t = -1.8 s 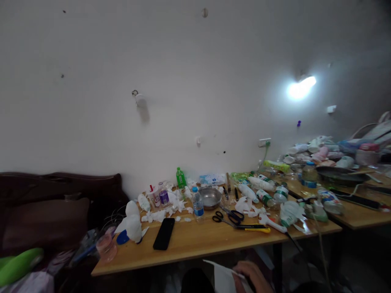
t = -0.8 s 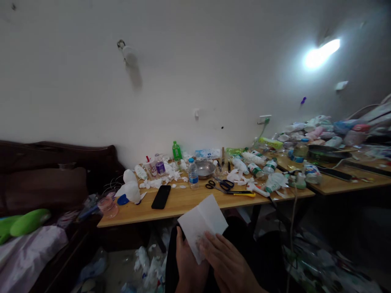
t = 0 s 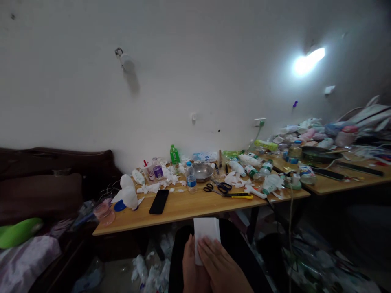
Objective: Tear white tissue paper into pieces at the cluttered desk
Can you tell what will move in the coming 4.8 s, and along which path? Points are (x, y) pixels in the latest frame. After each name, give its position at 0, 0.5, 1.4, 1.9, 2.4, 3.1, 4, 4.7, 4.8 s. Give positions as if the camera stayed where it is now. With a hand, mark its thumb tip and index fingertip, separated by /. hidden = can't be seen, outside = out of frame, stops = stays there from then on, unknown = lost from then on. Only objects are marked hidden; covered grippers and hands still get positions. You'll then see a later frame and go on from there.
white tissue sheet: (206, 236) (206, 245) (206, 264) (215, 259) (215, 260) (222, 251) (221, 258) stops
left hand: (196, 236)/(201, 237) (201, 243)/(205, 238) (202, 263)/(208, 246) (201, 271)/(208, 264) (205, 268)/(212, 261) (212, 255)/(216, 252) (217, 257)/(221, 254) (217, 259)/(219, 252) (219, 260)/(222, 252)
right hand: (218, 266)/(197, 249) (220, 260)/(202, 245) (214, 257)/(205, 256) (212, 279)/(203, 275) (218, 248)/(216, 256) (228, 243)/(224, 248) (226, 255)/(221, 259) stops

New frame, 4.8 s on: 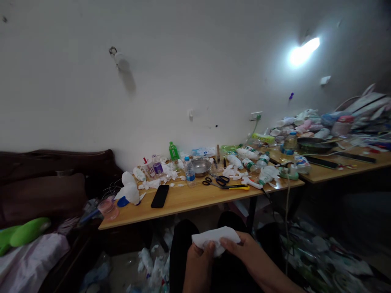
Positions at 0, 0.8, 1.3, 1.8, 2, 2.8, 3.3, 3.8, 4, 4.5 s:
white tissue sheet: (216, 239) (220, 248) (222, 247) (224, 246) (224, 246) (224, 244) (225, 248) (226, 246) (227, 248) (228, 267)
left hand: (214, 241)/(217, 235) (216, 250)/(215, 242) (217, 254)/(220, 244) (220, 253)/(228, 250) (219, 252)/(228, 250) (219, 248)/(222, 245) (222, 254)/(225, 248) (221, 251)/(223, 245) (221, 253)/(225, 247) (223, 258)/(221, 257)
right hand: (220, 238)/(216, 242) (233, 253)/(216, 249) (221, 249)/(212, 241) (223, 248)/(216, 240) (223, 246)/(216, 243) (221, 247)/(216, 239) (226, 247)/(217, 243) (223, 245)/(217, 241) (223, 248)/(216, 243) (242, 251)/(233, 223)

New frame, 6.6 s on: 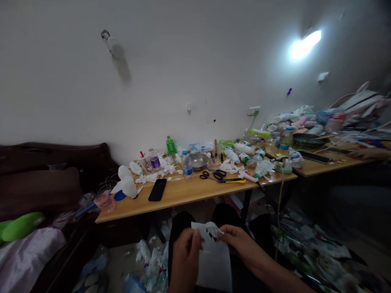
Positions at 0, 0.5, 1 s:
white tissue sheet: (213, 257) (216, 238) (214, 240)
left hand: (205, 231)/(206, 243) (214, 235)/(213, 237) (211, 235)/(213, 238)
right hand: (216, 232)/(218, 241) (218, 234)/(218, 241) (216, 240)/(214, 240)

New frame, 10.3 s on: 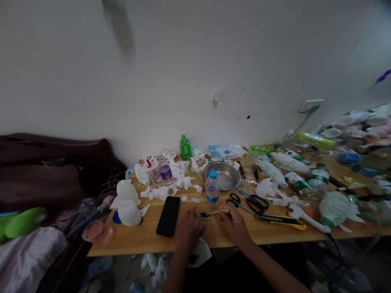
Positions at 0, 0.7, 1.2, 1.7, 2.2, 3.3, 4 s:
wooden-handled paintbrush: (215, 213) (219, 215) (218, 213) (216, 213) (219, 211) (219, 210) (222, 209)
left hand: (201, 226)/(195, 207) (211, 220)/(200, 204) (209, 217)/(201, 207) (209, 218)/(199, 202) stops
right hand: (220, 211)/(219, 210) (221, 212)/(221, 212) (220, 213)/(218, 213) (218, 213)/(216, 214) (221, 210)/(219, 210) (217, 209)/(216, 211) (226, 209)/(220, 201)

